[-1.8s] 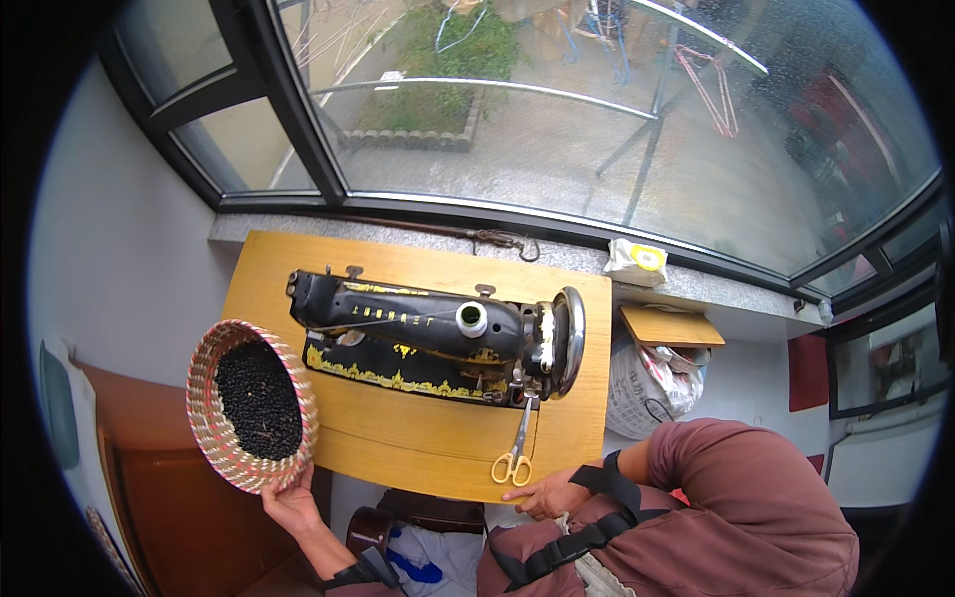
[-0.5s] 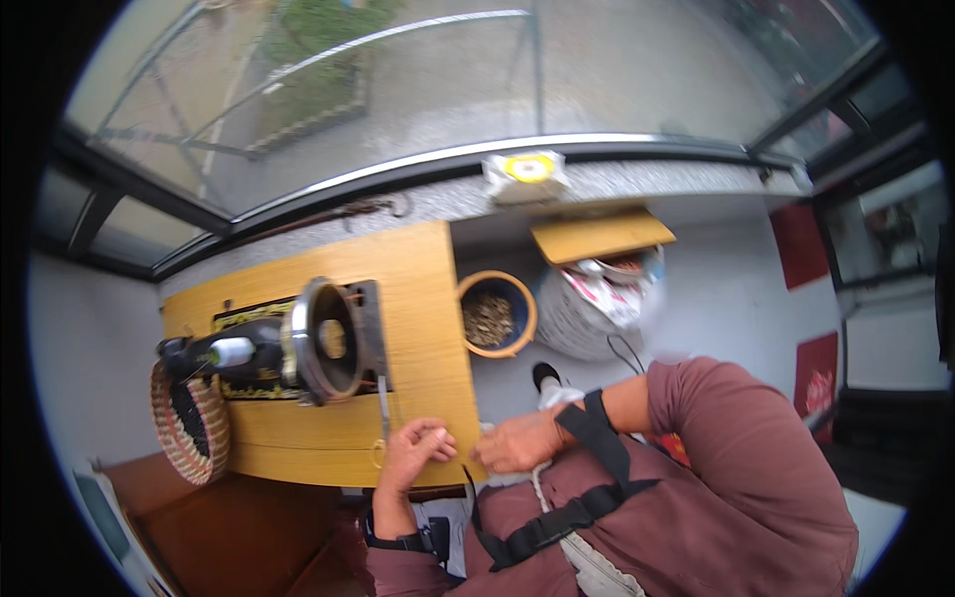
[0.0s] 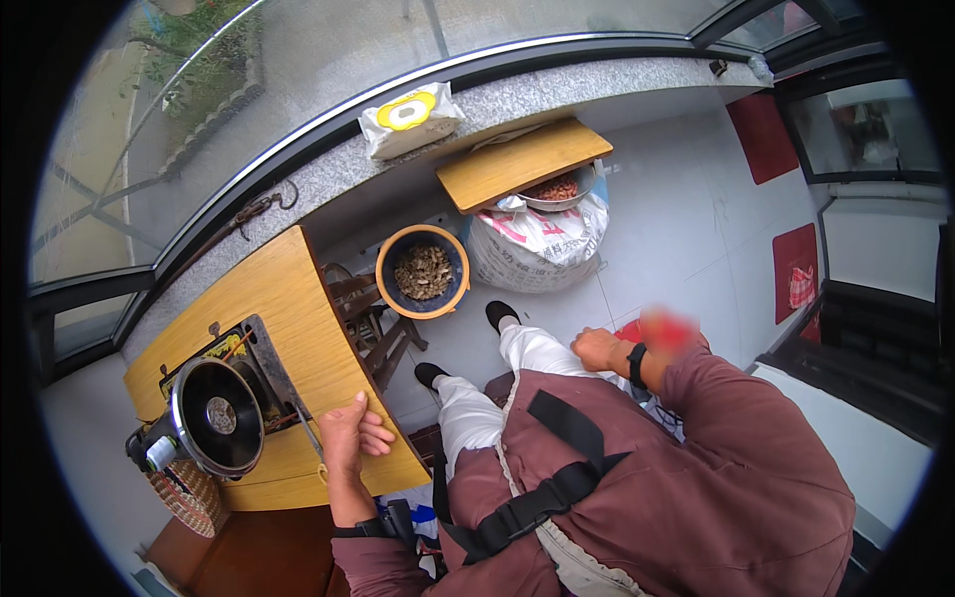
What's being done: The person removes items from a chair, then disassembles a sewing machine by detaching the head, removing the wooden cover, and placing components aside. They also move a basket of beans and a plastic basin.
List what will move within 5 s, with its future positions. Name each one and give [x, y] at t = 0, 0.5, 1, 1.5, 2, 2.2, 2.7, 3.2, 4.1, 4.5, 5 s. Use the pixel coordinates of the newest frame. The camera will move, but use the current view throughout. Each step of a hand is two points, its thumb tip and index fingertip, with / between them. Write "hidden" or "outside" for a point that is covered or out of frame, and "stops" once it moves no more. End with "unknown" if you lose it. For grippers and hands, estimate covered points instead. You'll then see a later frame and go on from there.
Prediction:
yellow-handled scissors: [315, 445] [315, 445] [315, 445] [315, 445] [315, 445] [315, 445] [315, 445] [315, 445] [315, 445] [322, 450] [341, 459]
left hand: [360, 391]/[376, 420] [360, 392]/[375, 423] [357, 392]/[373, 426] [365, 397]/[380, 427] [370, 404]/[383, 433] [368, 405]/[382, 433] [371, 397]/[383, 428] [371, 386]/[385, 418] [348, 448]/[343, 446] [349, 456]/[326, 459] [366, 458]/[351, 457]
right hand: [586, 359]/[583, 353] [578, 356]/[574, 356] [574, 322]/[570, 322] [560, 186]/[559, 186] [543, 178]/[542, 178] [536, 178]/[537, 178] [541, 177]/[540, 175] [540, 210]/[538, 202] [323, 333]/[295, 325] [321, 332]/[293, 326] [337, 346]/[308, 337]

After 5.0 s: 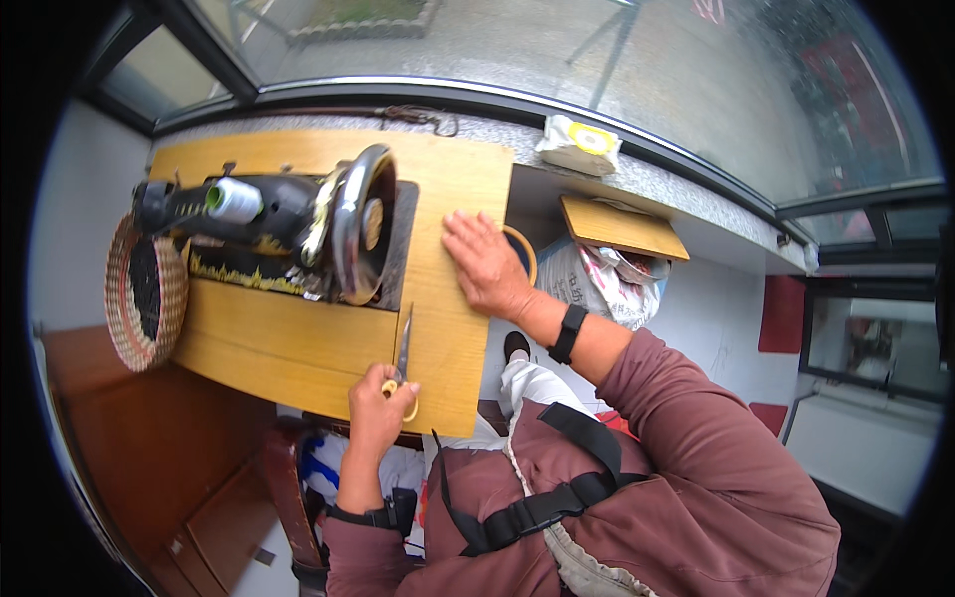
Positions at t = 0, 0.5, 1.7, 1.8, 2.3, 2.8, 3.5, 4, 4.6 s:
woven basket of black beans: [146, 293] [146, 293] [146, 293] [146, 293] [146, 293] [146, 293] [146, 293] [146, 288] [115, 375]
yellow-handled scissors: [401, 370] [495, 307] [511, 149] [505, 143] stops
left hand: [413, 386]/[394, 377] [492, 317]/[489, 310] [478, 298]/[482, 261] [477, 295]/[482, 259] [480, 286]/[484, 248] [494, 276]/[492, 242] [171, 355]/[196, 342] [167, 324]/[188, 315] [157, 432]/[167, 403]
right hand: [466, 265]/[450, 238] [502, 349]/[489, 348] [495, 163]/[491, 163] [494, 160]/[490, 161] [503, 170]/[502, 178] [523, 227]/[502, 244] [509, 238]/[506, 245] [505, 241]/[502, 246] [488, 242]/[491, 235]

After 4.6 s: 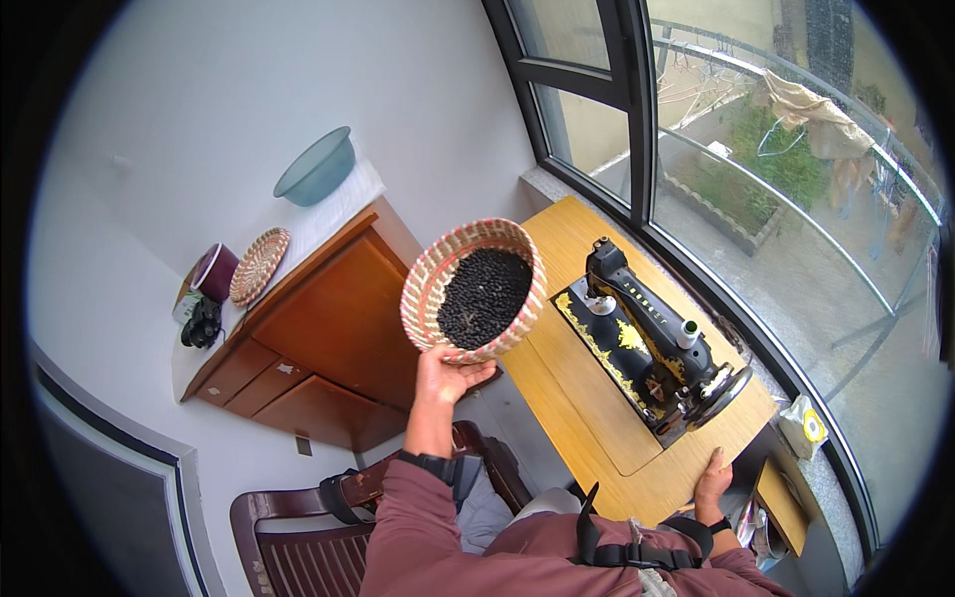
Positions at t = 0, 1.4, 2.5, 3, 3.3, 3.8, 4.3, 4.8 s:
woven basket of black beans: [475, 291] [289, 217] [340, 207] stops
translucent teal plastic basin: [315, 167] [315, 167] [310, 159] [326, 158] [387, 142] [711, 135] [816, 543] [786, 523]
left hand: [452, 345]/[472, 342] [249, 242]/[282, 255] [340, 152]/[319, 153] [331, 154]/[320, 156] unknown
right hand: [719, 450]/[721, 447] [734, 463]/[730, 473] [719, 465]/[729, 469] [716, 477]/[715, 481] [716, 462]/[711, 476] [702, 455]/[702, 469] outside/[757, 596] [765, 562]/[760, 560]

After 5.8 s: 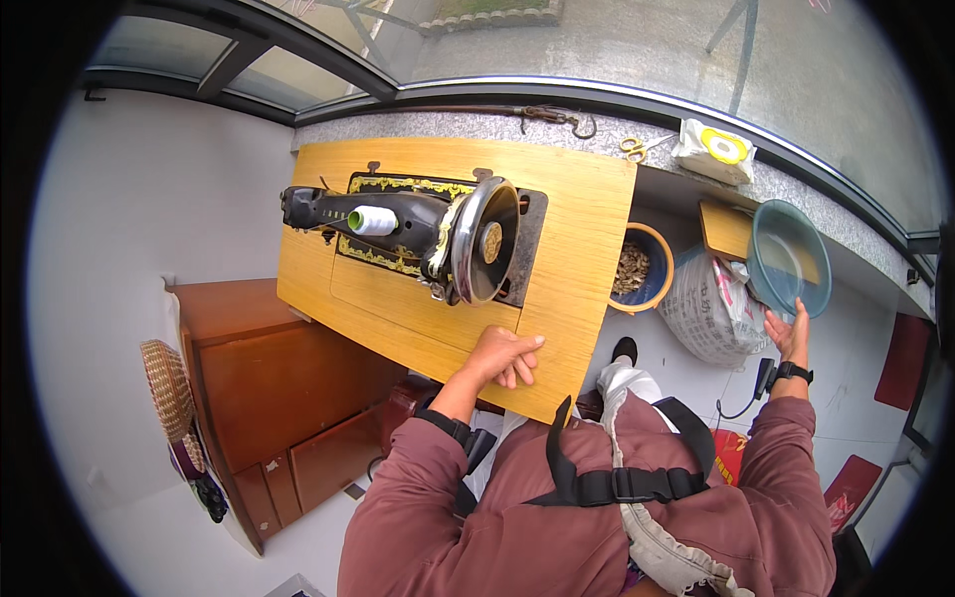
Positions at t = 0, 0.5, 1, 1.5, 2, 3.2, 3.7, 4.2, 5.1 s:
translucent teal plastic basin: [789, 260] [761, 263] stops
left hand: [543, 337]/[531, 363] [557, 335]/[547, 359] [478, 314]/[483, 321] [377, 225]/[374, 226] [377, 228]/[373, 227] [369, 224]/[366, 224] [371, 203]/[371, 211] [370, 208]/[372, 213] [361, 224]/[362, 227]
right hand: [798, 296]/[791, 306] [749, 304]/[743, 312] [654, 318]/[654, 312] [516, 313]/[549, 229] [500, 285]/[520, 262] [499, 292]/[499, 273] [492, 292]/[498, 283] [492, 294]/[497, 285] [502, 299]/[502, 277]

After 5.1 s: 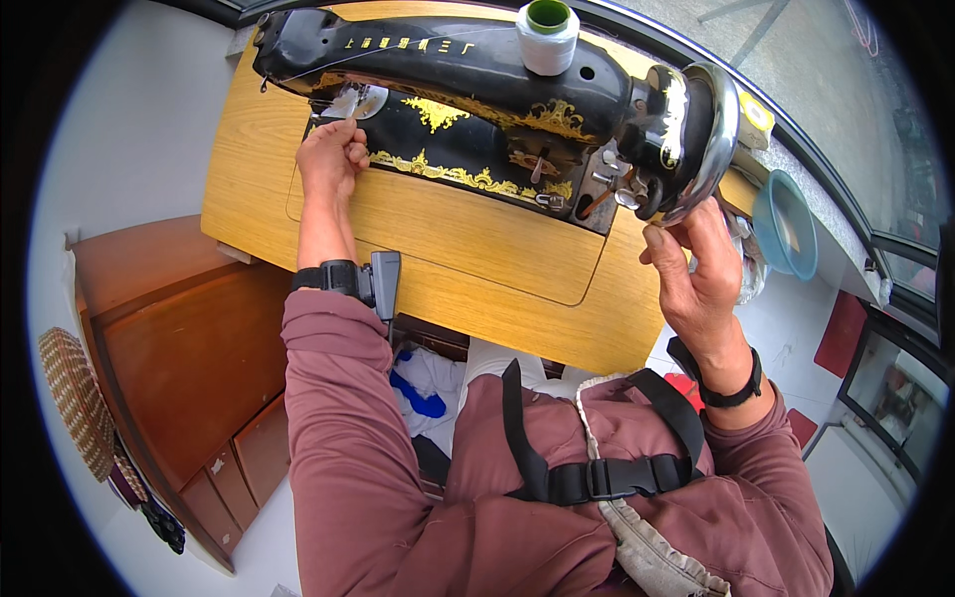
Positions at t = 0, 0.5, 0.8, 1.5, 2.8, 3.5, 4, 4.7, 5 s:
white sewing thread strand: [355, 110] [357, 102] hidden hidden [354, 98] [354, 107] [356, 129] [329, 157] [352, 154]
left hand: [351, 119]/[352, 123] [366, 106]/[355, 120] [369, 90]/[358, 100] [366, 100]/[365, 105] [385, 101]/[390, 116] [384, 107]/[388, 114] [390, 103]/[393, 113] [375, 128]/[380, 122] [375, 116]/[379, 129]
right hand: [648, 234]/[664, 205] [651, 236]/[667, 209] [654, 240]/[666, 208] [619, 346]/[611, 312] [321, 145]/[301, 99] [304, 119]/[296, 126] [334, 164]/[307, 155] [295, 155]/[289, 159] [322, 195]/[311, 182]

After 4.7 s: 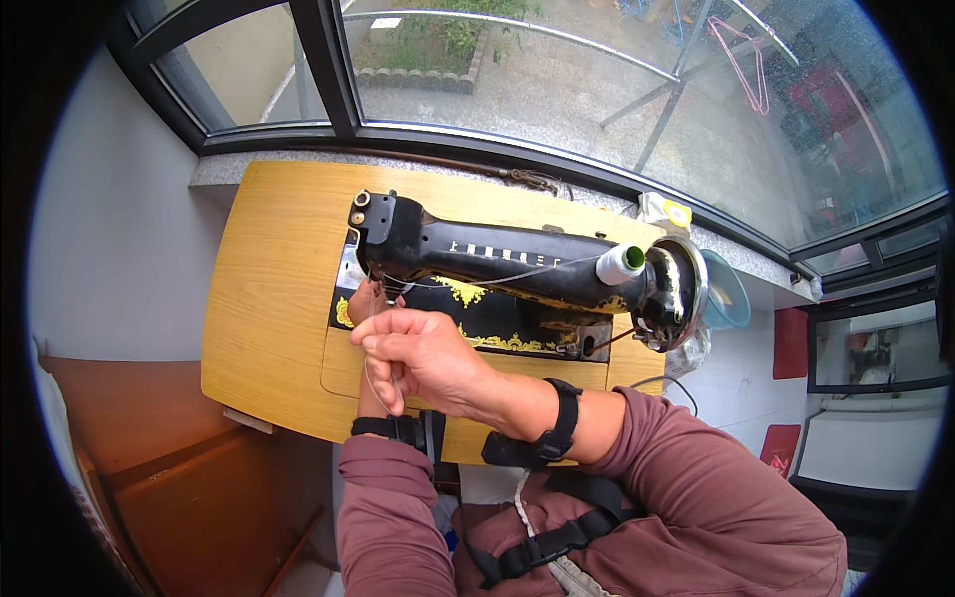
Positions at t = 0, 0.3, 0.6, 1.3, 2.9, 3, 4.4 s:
white sewing thread strand: [372, 331] [393, 329] [402, 330] [425, 316] hidden hidden hidden
left hand: [394, 298]/[396, 292] [388, 285]/[396, 298] [398, 304]/[399, 310] [485, 366]/[485, 368] [640, 394]/[628, 417] [640, 392]/[628, 417] [637, 413]/[628, 429]
right hand: [370, 337]/[357, 339] [406, 375]/[383, 362] [436, 404]/[409, 356] [499, 387]/[463, 360] [700, 371]/[693, 366] [698, 370]/[693, 366] [573, 283]/[564, 276]

